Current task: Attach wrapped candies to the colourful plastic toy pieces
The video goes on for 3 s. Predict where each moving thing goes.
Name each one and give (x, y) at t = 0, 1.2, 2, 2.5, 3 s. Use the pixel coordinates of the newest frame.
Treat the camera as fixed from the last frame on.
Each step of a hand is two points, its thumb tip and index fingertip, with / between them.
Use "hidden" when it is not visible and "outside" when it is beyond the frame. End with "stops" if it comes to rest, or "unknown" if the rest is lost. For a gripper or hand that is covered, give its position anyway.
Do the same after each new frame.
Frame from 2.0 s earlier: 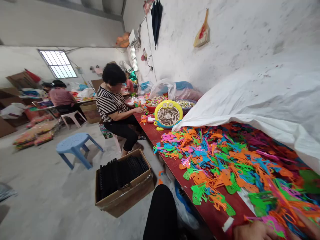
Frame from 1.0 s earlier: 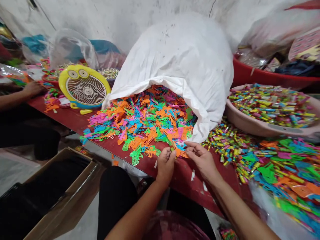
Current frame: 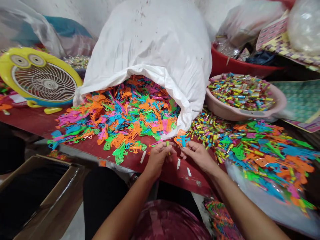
orange and blue plastic toy pieces: (182, 139) (192, 143) (188, 143) (188, 146) (291, 125)
yellow-green wrapped candy: (167, 144) (174, 147) (177, 150) (181, 152) hidden
left hand: (172, 146)/(173, 145) (178, 149)/(175, 152) (180, 152)/(183, 155) (183, 155)/(185, 159) (186, 143)/(188, 142)
right hand: (181, 148)/(182, 154) (190, 147)/(188, 150) (187, 148)/(185, 151) (188, 149)/(187, 156) (280, 127)/(276, 133)

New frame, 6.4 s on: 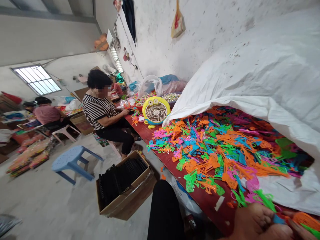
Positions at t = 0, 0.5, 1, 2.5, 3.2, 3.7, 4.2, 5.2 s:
orange and green plastic toy pieces: hidden hidden (305, 224) outside outside outside hidden hidden
blue wrapped candy: (279, 220) (281, 220) (275, 218) (279, 219) (290, 229) outside hidden hidden
left hand: (301, 233)/(288, 231) (298, 236)/(290, 233) (282, 226)/(279, 222) (299, 235)/(293, 235) (297, 237)/outside outside outside (272, 214)/(271, 213)

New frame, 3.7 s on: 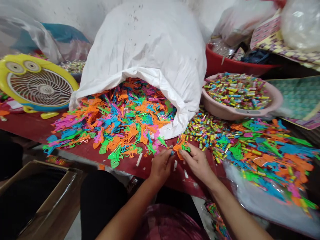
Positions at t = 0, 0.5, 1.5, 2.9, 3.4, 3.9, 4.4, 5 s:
pink and green plastic toy pieces: hidden hidden (164, 138) (184, 147) (182, 146) (281, 125) hidden hidden
small wrapped candy: hidden hidden (155, 150) (174, 150) (175, 152) hidden hidden hidden
yellow wrapped candy: hidden hidden hidden hidden hidden hidden (178, 152) (160, 149)
left hand: (173, 156)/(175, 159) (191, 138)/(188, 136) (160, 147)/(161, 147) (179, 152)/(175, 151) (177, 154)/(177, 153) (188, 145)/(188, 143) (179, 152)/(181, 150) (164, 147)/(163, 146)

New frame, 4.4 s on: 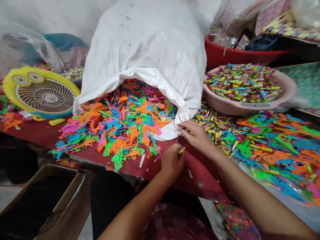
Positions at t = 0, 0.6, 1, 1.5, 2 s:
pink and orange plastic toy pieces: hidden (159, 133) (159, 139) (166, 141) (192, 145)
yellow wrapped candy: (181, 151) (162, 150) (159, 149) (162, 150) (173, 150)
left hand: (182, 152)/(184, 150) (166, 148)/(165, 146) (166, 147)/(162, 142) (168, 150)/(164, 144) (178, 151)/(178, 148)
right hand: (182, 130)/(178, 128) (166, 137)/(165, 138) (164, 139)/(161, 136) (170, 144)/(173, 142) (188, 151)/(190, 150)

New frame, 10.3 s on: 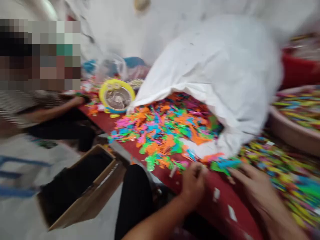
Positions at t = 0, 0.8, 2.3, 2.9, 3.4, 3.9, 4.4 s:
green and blue plastic toy pieces: (225, 166) (225, 166) (227, 173) (229, 180) (231, 174) (229, 173) (236, 181)
yellow wrapped candy: hidden (210, 169) (214, 167) (217, 171) (213, 169) (219, 173) (223, 178)
left hand: (209, 171)/(209, 176) (219, 172)/(212, 178) (223, 173)/(221, 182) (225, 178)/(220, 186) (221, 174)/(220, 183) (227, 179)/(226, 186) (234, 185)/(228, 190)

